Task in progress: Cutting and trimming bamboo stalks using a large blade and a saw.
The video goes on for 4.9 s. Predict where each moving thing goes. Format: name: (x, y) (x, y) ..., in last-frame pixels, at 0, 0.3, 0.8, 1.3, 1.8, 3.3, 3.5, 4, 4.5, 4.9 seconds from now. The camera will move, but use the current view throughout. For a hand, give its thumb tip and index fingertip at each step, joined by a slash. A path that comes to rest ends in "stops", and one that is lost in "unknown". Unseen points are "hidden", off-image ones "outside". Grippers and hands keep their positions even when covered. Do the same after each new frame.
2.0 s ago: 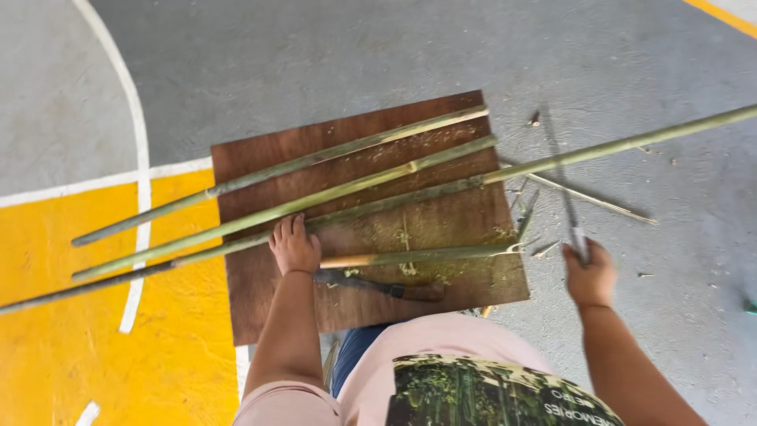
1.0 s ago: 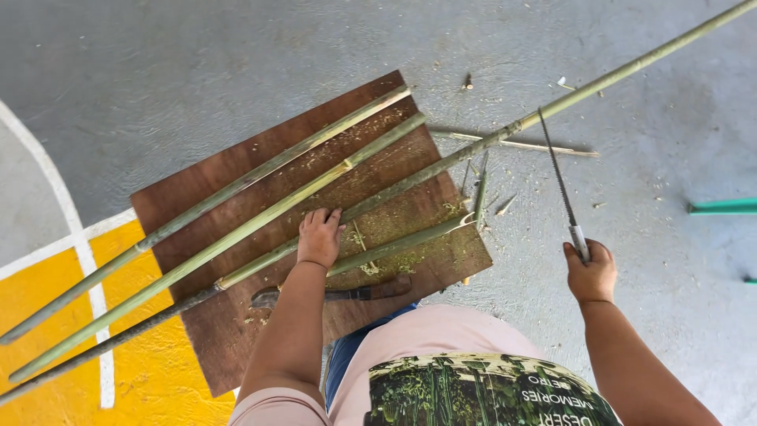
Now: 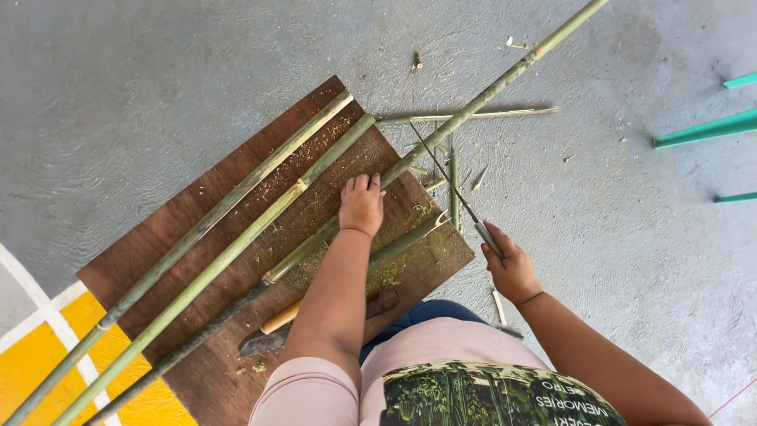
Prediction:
hand saw with grey handle: (459, 195) (454, 192) (457, 201) (455, 195) (447, 193) (422, 162) (438, 185) (434, 179) (431, 178) (403, 151)
long mottled bamboo pole with dark end: (400, 167) (405, 170) (411, 174) (412, 175) (412, 174) (416, 177) (415, 178) stops
left hand: (382, 194)/(377, 176) (395, 189)/(388, 173) (409, 181)/(384, 186) (410, 180)/(385, 186) (412, 179)/(387, 185) (414, 182)/(390, 187) stops
right hand: (483, 247)/(486, 225) (479, 245)/(481, 217) (498, 251)/(486, 226) (492, 247)/(482, 219) (484, 245)/(474, 218) (461, 217)/(453, 189) (484, 244)/(473, 216) (482, 237)/(471, 211) (476, 233)/(464, 207) (446, 209)/(434, 183)

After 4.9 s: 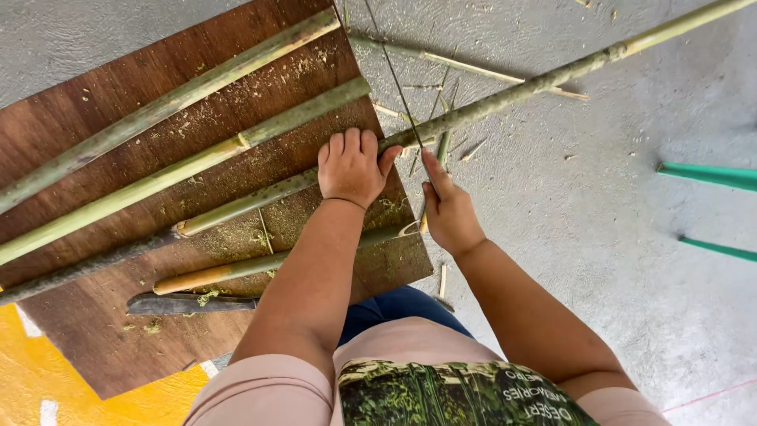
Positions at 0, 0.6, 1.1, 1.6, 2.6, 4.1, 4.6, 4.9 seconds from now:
hand saw with grey handle: (405, 101) (404, 112) (410, 128) (448, 204) (435, 182) (432, 166) (407, 113) (449, 203)
right hand: (426, 192)/(425, 156) (427, 192)/(427, 155) (425, 205)/(432, 173) (484, 270)/(477, 280) (465, 251)/(460, 264) (460, 241)/(459, 254) (438, 189)/(437, 203) (480, 276)/(476, 287)

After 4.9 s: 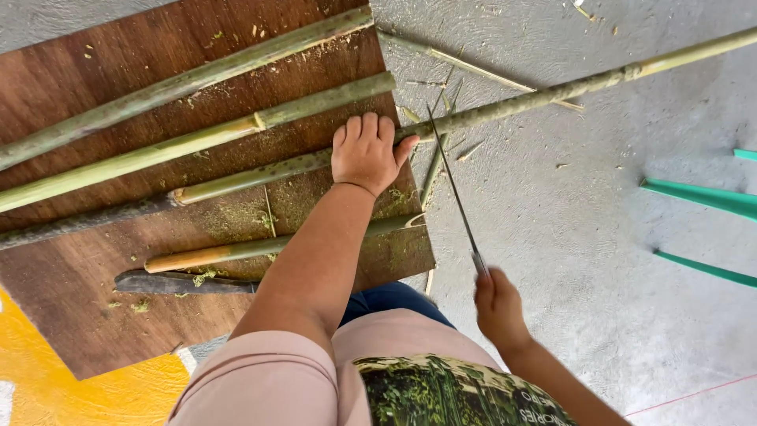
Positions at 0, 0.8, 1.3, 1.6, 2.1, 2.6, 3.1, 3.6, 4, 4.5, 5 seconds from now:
hand saw with grey handle: (458, 201) (428, 97) (432, 116) (450, 179) (442, 146) (429, 99) (425, 93) (444, 156) (453, 188) (432, 104) (433, 88)
right hand: (482, 276)/(476, 286) (447, 170)/(447, 185) (457, 194)/(455, 205) (473, 263)/(469, 270) (466, 230)/(462, 245) (453, 176)/(450, 193) (443, 170)/(440, 183) (468, 233)/(464, 241) (477, 267)/(472, 274) (454, 181)/(454, 192) (447, 171)/(446, 188)

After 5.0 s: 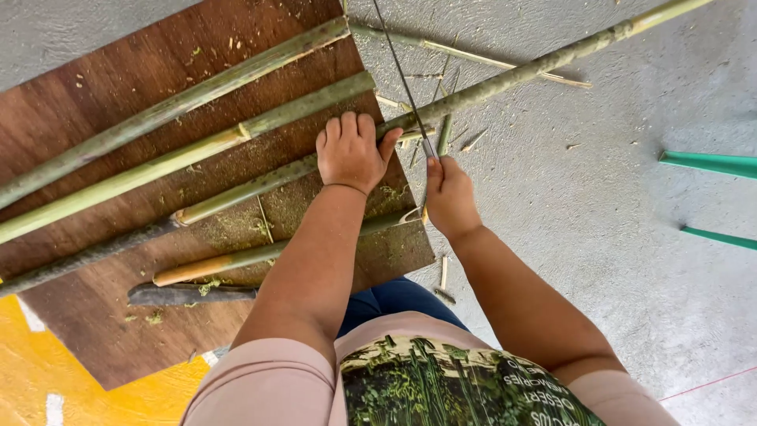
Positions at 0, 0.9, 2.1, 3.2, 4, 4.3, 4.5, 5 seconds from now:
hand saw with grey handle: (408, 89) (448, 191) (459, 193) (448, 188) (422, 130) (422, 136) (446, 183) (453, 191)
right hand: (433, 168)/(435, 185) (481, 267)/(480, 271) (498, 273)/(496, 285) (482, 268)/(480, 285) (453, 199)/(455, 211) (452, 211)/(451, 225) (476, 256)/(473, 272) (488, 268)/(482, 279)

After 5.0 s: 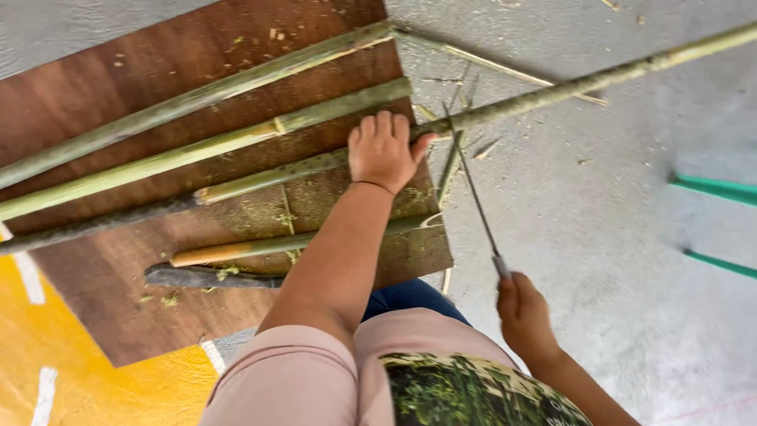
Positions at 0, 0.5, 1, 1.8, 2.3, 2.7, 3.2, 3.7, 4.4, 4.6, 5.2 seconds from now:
hand saw with grey handle: (477, 201) (466, 180) (447, 125) (479, 210) (475, 198) (446, 103) (449, 99) (470, 137) (467, 100) (474, 132) (484, 145)
long mottled bamboo pole with dark end: (429, 130) (422, 126) (424, 124) (423, 124) (423, 121) (425, 116) (429, 116) (442, 119) (444, 114) (445, 125) (453, 119)
left hand: (431, 135)/(396, 130) (425, 131)/(389, 125) (426, 129)/(390, 121) (427, 130)/(392, 126) (426, 126)/(391, 117) (429, 120)/(391, 116) (431, 122)/(393, 113) (438, 128)/(398, 113) (444, 122)/(403, 111) (442, 129)/(404, 112) (451, 128)/(419, 106)
right hand: (507, 281)/(499, 291) (494, 261)/(491, 274) (473, 203)/(472, 219) (507, 282)/(500, 297) (506, 277)/(500, 291) (470, 171)/(469, 186) (470, 174)/(466, 187) (491, 211)/(482, 224) (473, 175)/(468, 193) (480, 202)/(475, 218) (488, 221)/(480, 222)

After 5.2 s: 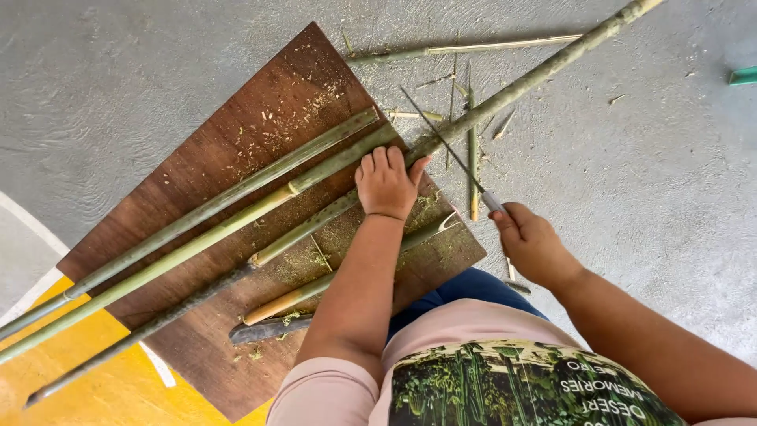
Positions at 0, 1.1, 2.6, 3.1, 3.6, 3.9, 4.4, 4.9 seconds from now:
hand saw with grey handle: (455, 156) (434, 147) (430, 152) (450, 173) (466, 184) (454, 173) (482, 201) (412, 126)
left hand: (423, 158)/(392, 155) (416, 164)/(398, 151) (413, 163)/(392, 150) (415, 163)/(397, 146) (416, 159)/(397, 144) (417, 161)/(397, 147) (414, 154)/(396, 138) (412, 160)/(392, 147)
right hand: (494, 217)/(493, 220) (469, 213)/(457, 186) (470, 217)/(468, 194) (489, 232)/(486, 206) (511, 252)/(508, 227) (485, 230)/(483, 203) (534, 275)/(531, 248) (443, 181)/(439, 157)

